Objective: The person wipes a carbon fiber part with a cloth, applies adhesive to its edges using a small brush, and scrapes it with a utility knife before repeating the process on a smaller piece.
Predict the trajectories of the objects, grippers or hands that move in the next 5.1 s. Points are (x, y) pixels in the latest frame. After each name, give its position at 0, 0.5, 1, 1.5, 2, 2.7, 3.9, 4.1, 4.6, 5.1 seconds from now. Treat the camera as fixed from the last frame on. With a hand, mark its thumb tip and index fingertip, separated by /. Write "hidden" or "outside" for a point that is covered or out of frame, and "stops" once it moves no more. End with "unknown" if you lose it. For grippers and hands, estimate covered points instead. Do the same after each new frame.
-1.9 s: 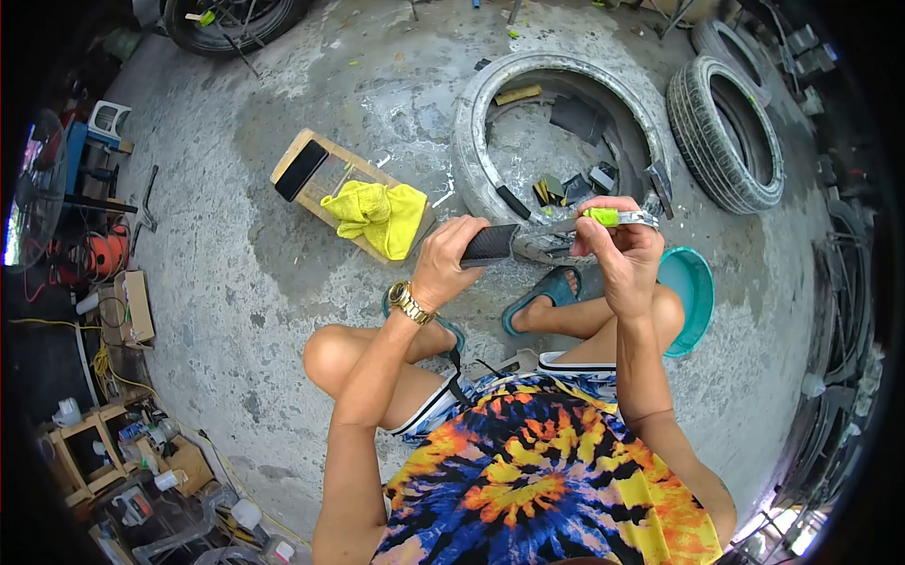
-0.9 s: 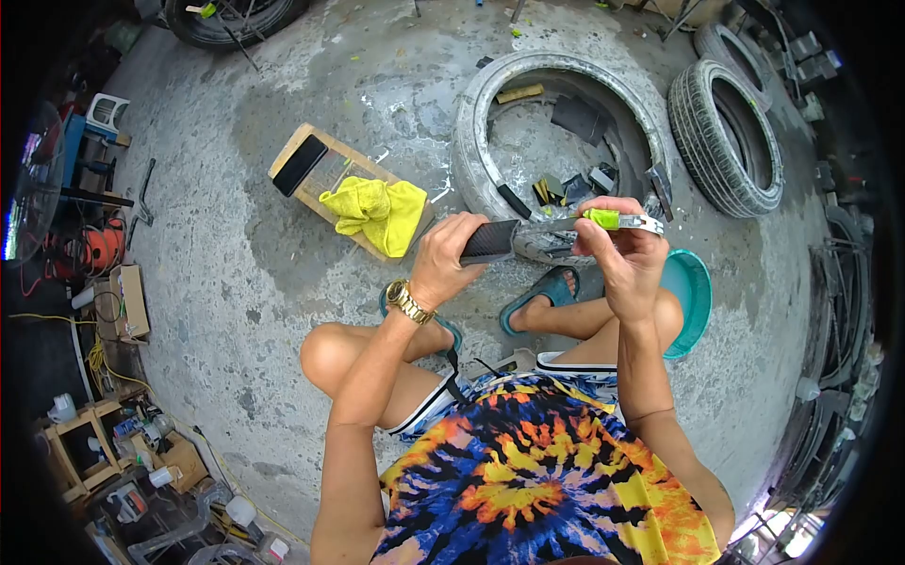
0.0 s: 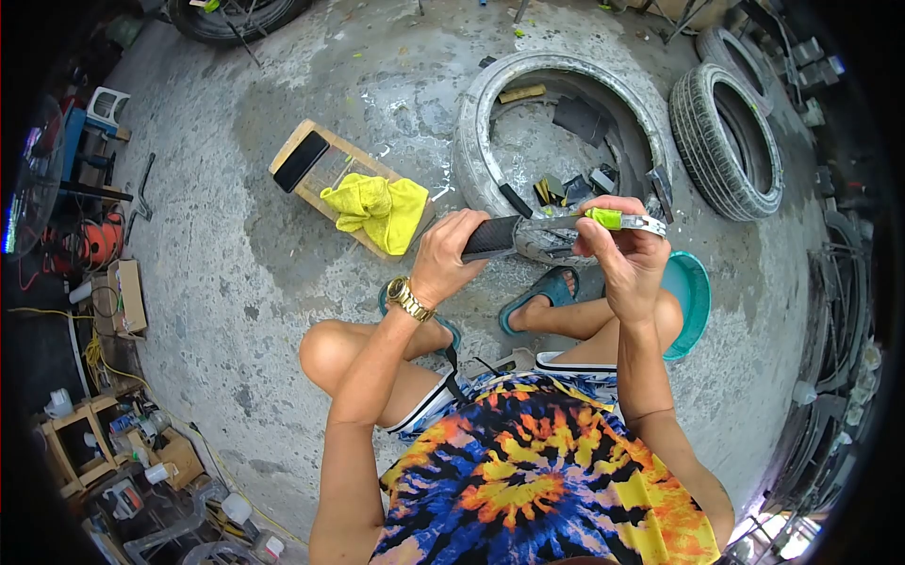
black carbon fiber part: (491, 236) (493, 237) (489, 235) (486, 233) (487, 234) (419, 243) (382, 271) stops
metal blade tool with green band: (605, 218) (593, 222) (607, 217) (594, 223) (582, 228) (629, 229) (363, 185) (350, 157) (429, 201) (466, 261)

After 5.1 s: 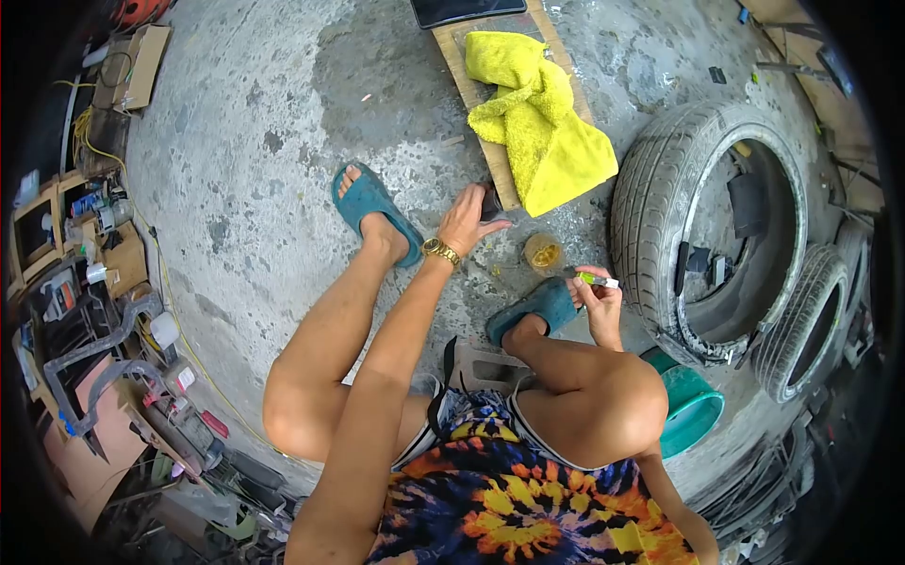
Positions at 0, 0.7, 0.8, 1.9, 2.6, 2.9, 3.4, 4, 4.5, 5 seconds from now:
black carbon fiber part: (489, 202) (488, 200) (488, 199) (490, 249) (538, 272) (576, 293) (603, 308) (600, 304) (601, 300) (570, 285)
metal blade tool with green band: (587, 278) (591, 266) (591, 266) (560, 271) (633, 304) (687, 335) (705, 347) (700, 345) (673, 374) (691, 332)
left hand: (509, 222)/(483, 188) (484, 219)/(487, 181) (486, 219)/(487, 181) (488, 259)/(490, 226) (550, 293)/(540, 244) (584, 321)/(582, 265) (607, 339)/(609, 277) (603, 336)/(604, 272) (606, 332)/(606, 270) (584, 314)/(573, 259)
right hand: (575, 279)/(577, 269) (581, 267)/(582, 257) (580, 267)/(582, 257) (558, 279)/(553, 265) (620, 309)/(621, 293) (674, 341)/(683, 321) (686, 350)/(700, 332) (677, 347)/(696, 328) (653, 368)/(676, 356) (664, 327)/(680, 313)

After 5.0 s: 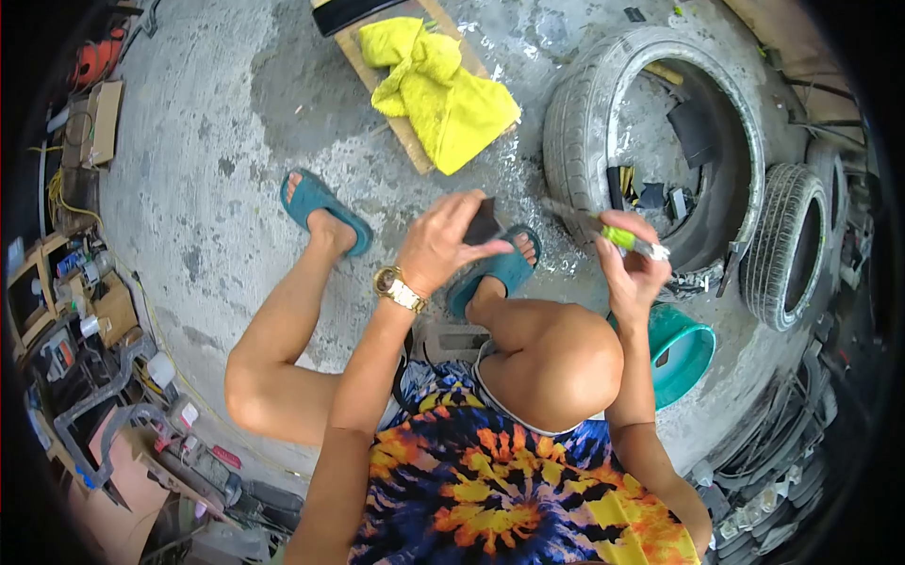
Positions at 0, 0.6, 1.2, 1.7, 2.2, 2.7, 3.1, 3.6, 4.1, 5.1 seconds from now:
black carbon fiber part: (481, 222) (461, 249) (481, 250) (483, 251) (453, 240) (506, 232) (519, 240) (516, 235) (520, 239) (522, 240)
metal blade tool with green band: (618, 237) (506, 229) (518, 229) (515, 235) (544, 239) (639, 263) (633, 259) (624, 254) (618, 271) (613, 270)
left hand: (505, 248)/(477, 196) (478, 270)/(460, 240) (491, 272)/(481, 238) (493, 274)/(483, 240) (472, 263)/(455, 227) (525, 263)/(505, 210) (540, 272)/(519, 216) (539, 266)/(516, 212) (540, 268)/(523, 214) (544, 272)/(524, 216)
right hand: (586, 240)/(597, 219) (509, 237)/(496, 222) (517, 236)/(507, 224) (516, 238)/(510, 228) (537, 242)/(534, 229) (625, 268)/(631, 245) (614, 267)/(624, 242) (605, 262)/(614, 237) (595, 273)/(610, 251) (593, 270)/(609, 251)

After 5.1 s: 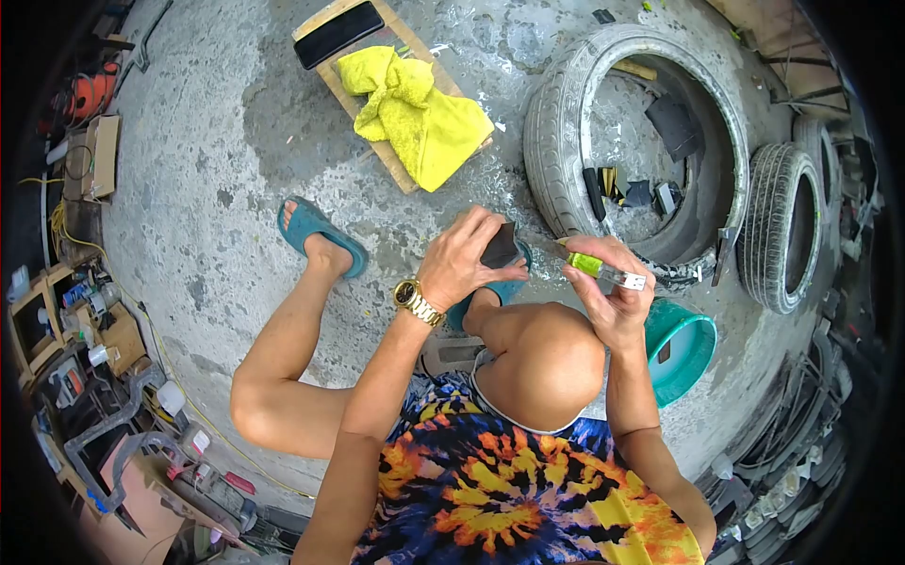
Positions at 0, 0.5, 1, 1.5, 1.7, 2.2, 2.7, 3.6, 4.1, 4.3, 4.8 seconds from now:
black carbon fiber part: (501, 246) (499, 252) (499, 251) (497, 251) (497, 251) (498, 250) (498, 248) (382, 208) (327, 193) (304, 196) (248, 291)
metal blade tool with green band: (584, 263) (587, 263) (582, 261) (583, 260) (579, 260) (571, 262) (577, 263) (504, 229) (509, 237) (528, 225) (527, 237)
left hand: (524, 274)/(501, 223) (524, 282)/(501, 229) (522, 282)/(500, 227) (523, 280)/(500, 225) (522, 281)/(500, 226) (522, 279)/(500, 226) (522, 278)/(500, 226) (406, 216)/(379, 193) (351, 203)/(326, 179) (327, 202)/(296, 177) (286, 303)/(250, 267)
right hand: (565, 266)/(577, 245) (559, 265)/(569, 242) (560, 262)/(571, 238) (560, 261)/(570, 238) (558, 263)/(568, 240) (550, 267)/(560, 245) (557, 265)/(566, 246) (502, 238)/(497, 222) (500, 240)/(498, 232) (515, 230)/(509, 224) (530, 256)/(520, 230)

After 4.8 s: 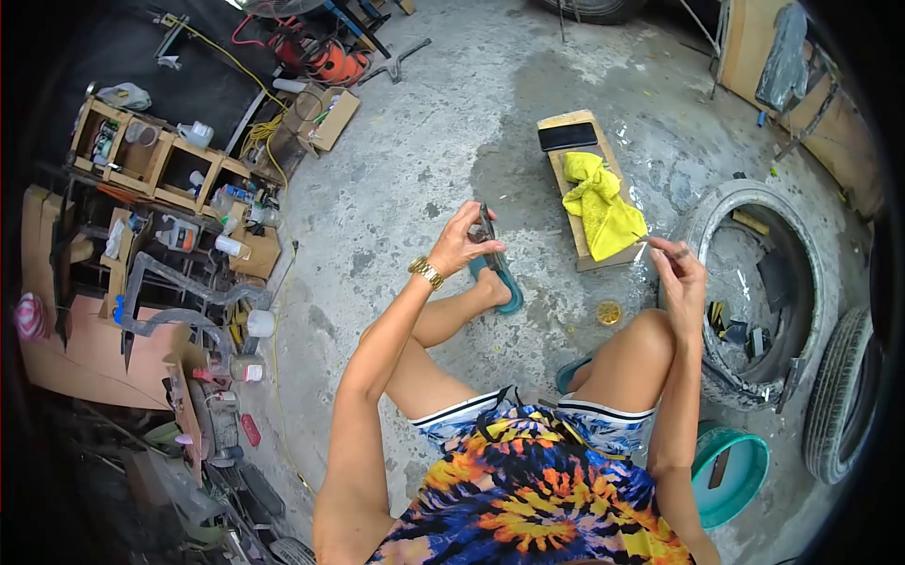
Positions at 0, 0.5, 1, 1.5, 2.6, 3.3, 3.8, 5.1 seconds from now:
black carbon fiber part: (485, 230) (493, 284) (485, 246) (504, 235) (492, 224) (505, 180) (526, 152) (529, 139)
metal blade tool with green band: (655, 244) (641, 262) (652, 250) (542, 193) (731, 184) (739, 218) (669, 216) (668, 224)
left hand: (506, 248)/(493, 220) (502, 299)/(501, 265) (491, 267)/(496, 238) (509, 267)/(511, 230) (495, 248)/(498, 213) (512, 195)/(513, 174) (534, 161)/(525, 148) (539, 148)/(529, 137)
right hand: (655, 253)/(652, 242) (646, 262)/(641, 254) (657, 239)/(649, 236) (512, 222)/(523, 186) (703, 172)/(737, 188) (725, 220)/(742, 211) (660, 219)/(671, 209) (660, 233)/(668, 217)

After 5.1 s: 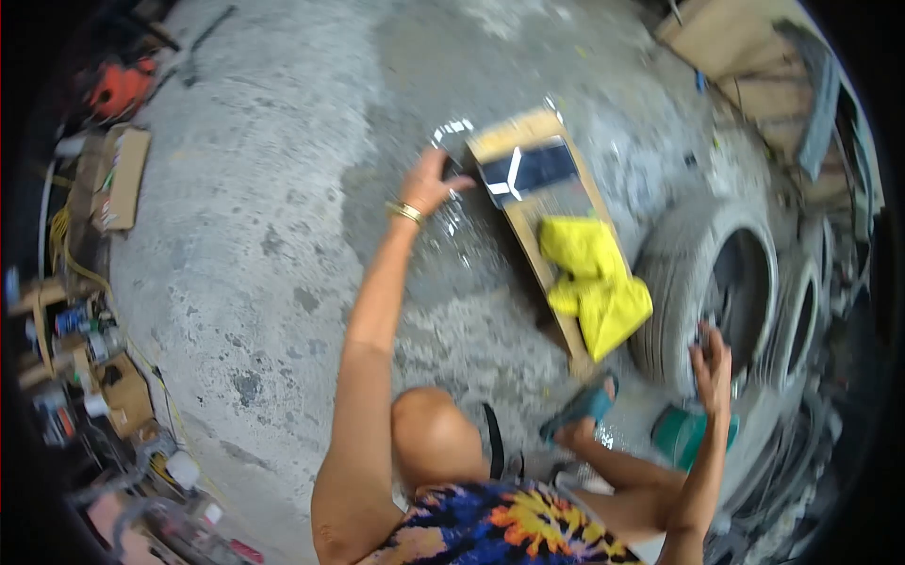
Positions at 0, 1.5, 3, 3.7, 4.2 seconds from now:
black carbon fiber part: (450, 167) (652, 432) (549, 358) (568, 352) (567, 349)
metal blade tool with green band: (703, 340) (658, 525) (551, 388) (577, 374) (581, 366)
left hand: (473, 184)/(446, 160) (631, 456)/(663, 429) (576, 366)/(538, 342) (559, 359)/(556, 356) (561, 356)/(556, 354)
right hand: (693, 352)/(700, 326) (652, 528)/(651, 523) (550, 398)/(548, 372) (575, 381)/(572, 354) (578, 375)/(575, 350)

